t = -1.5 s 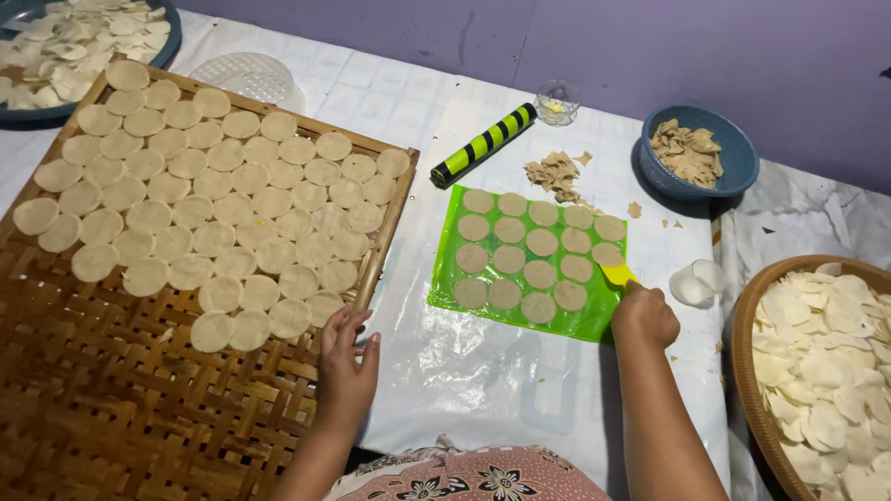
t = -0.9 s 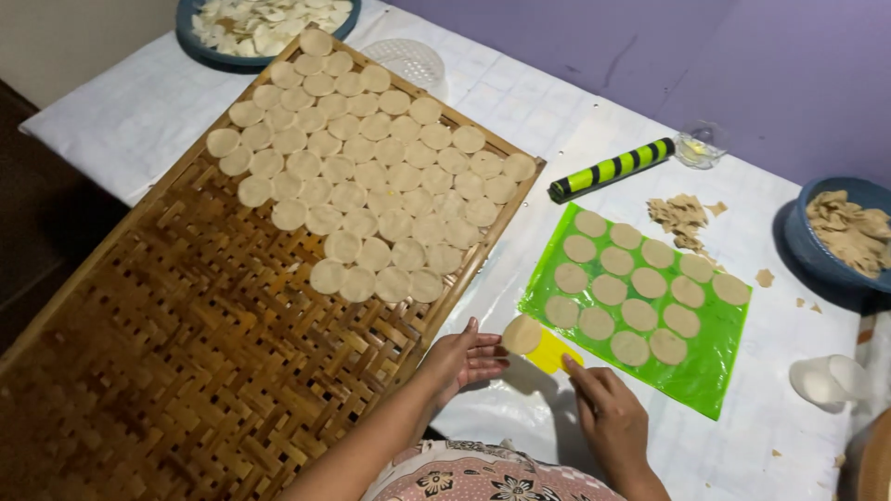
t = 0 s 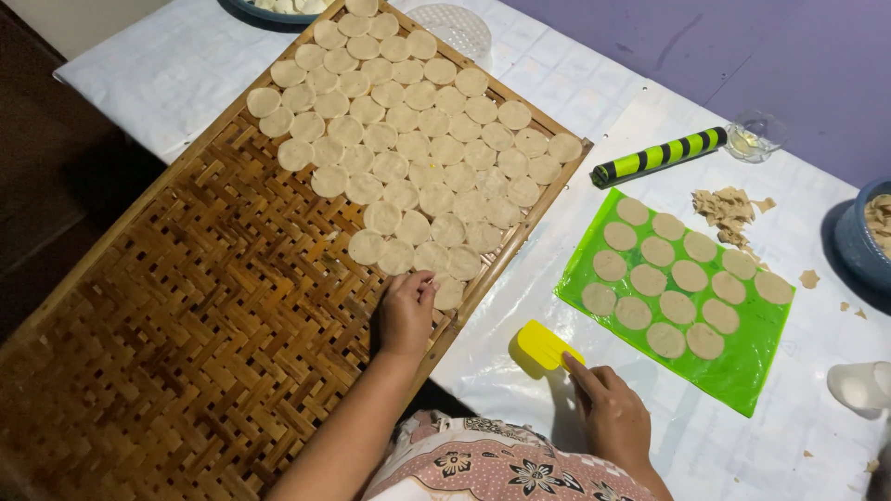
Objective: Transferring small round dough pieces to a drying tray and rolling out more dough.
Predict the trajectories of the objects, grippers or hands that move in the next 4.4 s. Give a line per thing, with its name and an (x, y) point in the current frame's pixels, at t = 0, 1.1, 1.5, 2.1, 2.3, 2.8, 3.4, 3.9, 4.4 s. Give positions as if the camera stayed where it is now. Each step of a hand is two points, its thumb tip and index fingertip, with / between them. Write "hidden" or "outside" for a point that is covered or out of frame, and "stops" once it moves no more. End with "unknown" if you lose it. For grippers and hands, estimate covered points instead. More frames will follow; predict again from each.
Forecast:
yellow spatula: (548, 348) (718, 362) (564, 345) (502, 331) (511, 337) (695, 331) (736, 337) (571, 331) (498, 326)
round dough disc: (704, 341) (703, 333) (531, 327) (424, 292) (412, 285) stops
round dough disc: (720, 316) (720, 316) (720, 316) (720, 316) (720, 316) (720, 316) (720, 311) (539, 312) (439, 310)
left hand: (434, 288)/(433, 278) (512, 319)/(512, 304) (502, 308)/(519, 321) (415, 286)/(415, 273) (400, 280)/(400, 266) (401, 295)/(392, 271) (471, 302)/(469, 273) (501, 304)/(518, 317) (430, 309)/(433, 305)
right hand: (576, 387)/(568, 359) (726, 403)/(725, 385) (593, 382)/(579, 352) (534, 361)/(522, 340) (541, 368)/(532, 347) (708, 371)/(708, 355) (746, 365)/(742, 356) (596, 370)/(587, 341) (532, 354)/(518, 332)

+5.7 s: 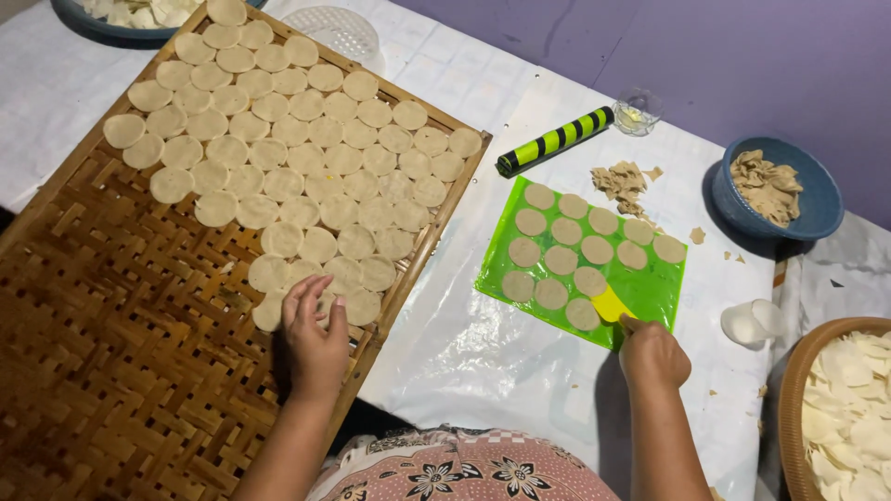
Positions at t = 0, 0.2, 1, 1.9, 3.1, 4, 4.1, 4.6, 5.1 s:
yellow spatula: (611, 306) (608, 298) (396, 320) (486, 313) (539, 323) (418, 306) (423, 309) (470, 310) (601, 304)
round dough disc: (590, 281) (591, 279) (360, 319) (242, 305) stops
round dough disc: (582, 315) (582, 315) (582, 315) (582, 315) (510, 312) (270, 274) (269, 267) (258, 247) (248, 246)
left hand: (339, 304)/(331, 279) (375, 308)/(369, 283) (342, 322)/(343, 315) (250, 299)/(215, 284) (444, 316)/(454, 310) (255, 275)/(254, 261) (264, 263)/(266, 251) (235, 243)/(239, 236) (333, 277)/(325, 257)
right hand: (633, 331)/(621, 321) (621, 324)/(618, 309) (435, 341)/(415, 324) (517, 348)/(508, 325) (559, 355)/(550, 331) (454, 329)/(442, 314) (460, 332)/(447, 316) (503, 341)/(493, 321) (619, 326)/(614, 322)

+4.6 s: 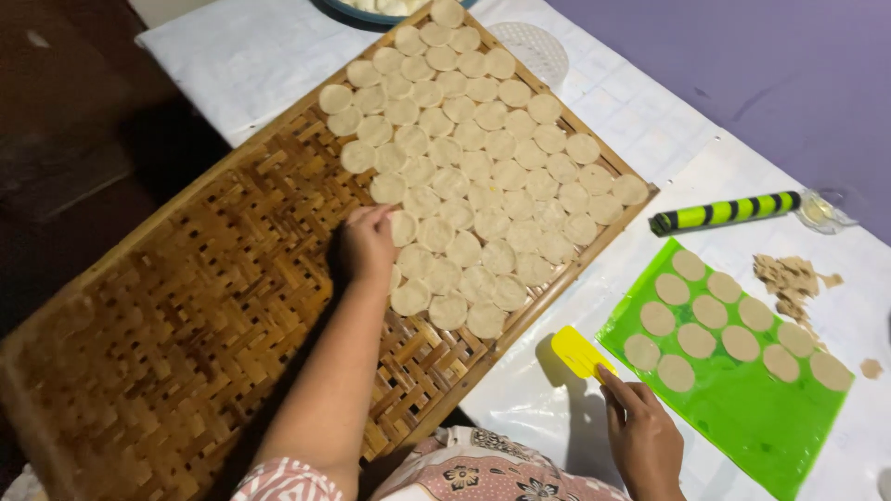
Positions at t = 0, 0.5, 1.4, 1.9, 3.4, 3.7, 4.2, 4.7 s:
yellow spatula: (581, 354) (725, 397) (555, 346) (522, 333) (670, 328) (567, 335) (529, 322) (558, 339)
round dough disc: (696, 341) (696, 341) (522, 328) (385, 271) (378, 246) stops
round dough disc: (657, 319) (657, 319) (657, 319) (657, 319) (652, 304) (535, 316) (382, 245) (369, 220)
left hand: (386, 218)/(390, 212) (464, 278)/(461, 257) (518, 318)/(523, 316) (383, 267)/(386, 258) (510, 291)/(511, 267) (524, 311)/(526, 309) (375, 250)/(372, 238) (355, 219)/(353, 215)
right hand: (608, 398)/(603, 374) (742, 430)/(735, 422) (582, 381)/(570, 355) (557, 370)/(543, 346) (683, 370)/(680, 345) (594, 370)/(581, 344) (563, 357)/(552, 337) (591, 379)/(581, 355)

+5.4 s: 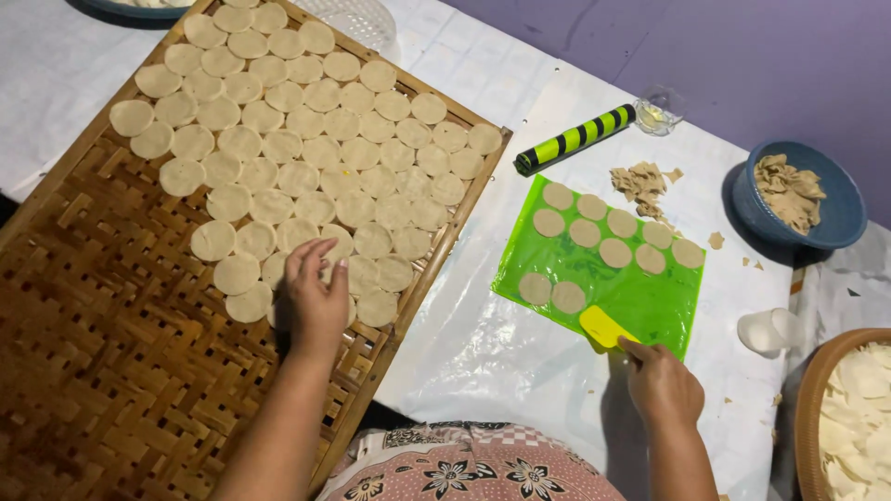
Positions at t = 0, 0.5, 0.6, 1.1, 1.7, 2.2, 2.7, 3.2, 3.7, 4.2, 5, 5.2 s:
yellow spatula: (606, 328) (571, 297) (529, 308) (422, 325) (541, 293) (559, 300) (462, 312) (388, 315) (413, 315) (478, 279) (552, 235) (477, 270)
round dough disc: (568, 296) (548, 286) (502, 305) (383, 339) (364, 342) stops
round dough disc: (535, 288) (535, 288) (535, 288) (535, 288) (535, 281) (535, 276) (431, 309) (299, 304) (221, 229) (196, 218) stops
round dough disc: (548, 223) (548, 223) (548, 223) (548, 223) (548, 223) (548, 223) (548, 223) (548, 223) (548, 223) (548, 223) (538, 217) (452, 257)
left hand: (341, 266)/(335, 248) (441, 306)/(444, 289) (440, 307)/(449, 300) (370, 338)/(369, 330) (342, 324)/(324, 295) (382, 314)/(376, 290) (411, 309)/(421, 303) (289, 304)/(285, 291) (204, 224)/(210, 217) (176, 215)/(179, 206) (356, 248)/(355, 225) (403, 272)/(402, 258)
right hand: (633, 360)/(626, 345) (587, 330)/(582, 312) (556, 345)/(544, 321) (458, 348)/(444, 331) (567, 328)/(562, 307) (585, 321)/(573, 315) (495, 338)/(476, 319) (432, 336)/(413, 321) (457, 336)/(436, 320) (508, 313)/(499, 294) (565, 274)/(560, 245) (504, 302)/(490, 278)

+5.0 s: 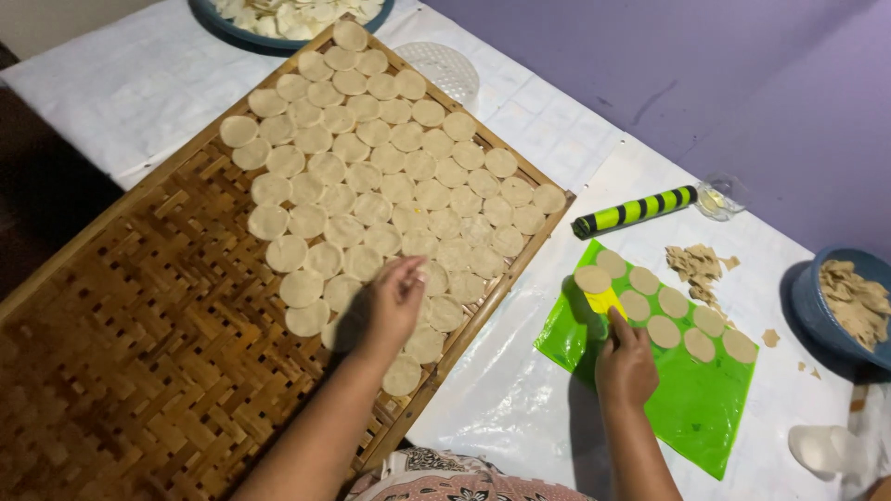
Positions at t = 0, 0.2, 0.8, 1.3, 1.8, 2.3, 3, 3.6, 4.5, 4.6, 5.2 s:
yellow spatula: (604, 301) (527, 323) (445, 335) (498, 328) (638, 325) (580, 306) (442, 343) (454, 347) (679, 352) (679, 348) (497, 352)
round dough disc: (592, 280) (503, 305) (309, 290) (268, 286) stops
round dough disc: (633, 305) (633, 305) (633, 305) (633, 305) (633, 305) (564, 285) (282, 282) (258, 255) stops
round dough disc: (663, 331) (663, 331) (663, 331) (663, 331) (663, 331) (663, 331) (663, 331) (663, 331) (663, 331) (672, 323) (464, 341)
left hand: (417, 281)/(420, 260) (455, 311)/(453, 297) (296, 301)/(297, 296) (259, 291)/(227, 273) (329, 287)/(305, 265) (421, 307)/(418, 283) (283, 284)/(277, 270) (253, 246)/(260, 239) (361, 276)/(352, 250) (386, 285)/(378, 259) (450, 334)/(456, 326)
right hand: (612, 342)/(611, 312) (549, 360)/(539, 333) (480, 364)/(467, 345) (530, 366)/(517, 344) (654, 344)/(651, 347) (598, 352)/(591, 320) (480, 375)/(461, 353) (491, 381)/(475, 359) (701, 390)/(685, 368) (699, 382)/(685, 360) (529, 384)/(511, 359)

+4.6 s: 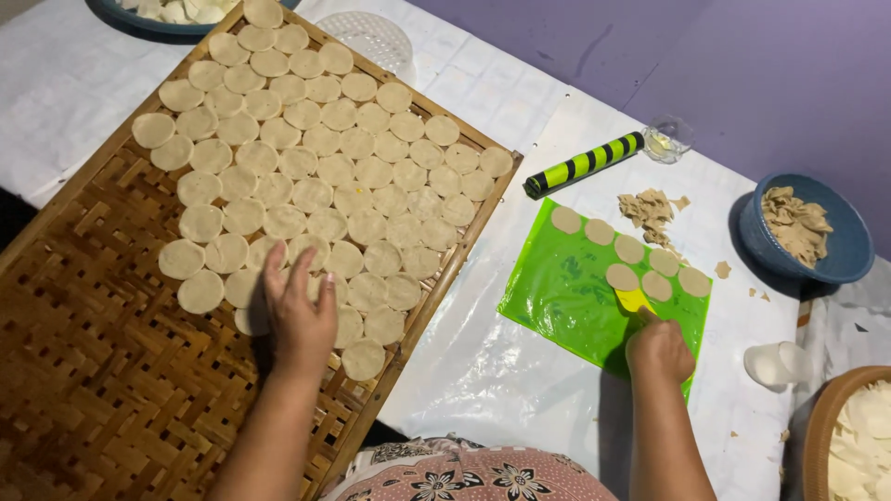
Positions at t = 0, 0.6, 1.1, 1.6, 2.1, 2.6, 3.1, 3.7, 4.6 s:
yellow spatula: (633, 301) (453, 329) (402, 324) (481, 294) (610, 255) (568, 254) (391, 332) (383, 337) (585, 255)
round dough disc: (622, 277) (422, 321) (264, 326) (229, 321) stops
round dough disc: (599, 231) (599, 231) (599, 231) (599, 231) (599, 231) (561, 230) (365, 319) (211, 277) (179, 280)
left hand: (329, 277)/(317, 252) (404, 318)/(411, 309) (237, 334)/(245, 330) (216, 328)/(179, 309) (269, 304)/(237, 284) (353, 309)/(344, 285) (355, 318)/(356, 315) (188, 287)/(190, 278) (251, 286)/(223, 264)
right hand: (653, 330)/(639, 311) (488, 356)/(466, 334) (442, 348)/(425, 332) (516, 331)/(500, 309) (632, 272)/(627, 271) (582, 299)/(579, 269) (432, 347)/(406, 333) (425, 353)/(405, 338) (605, 277)/(594, 267)

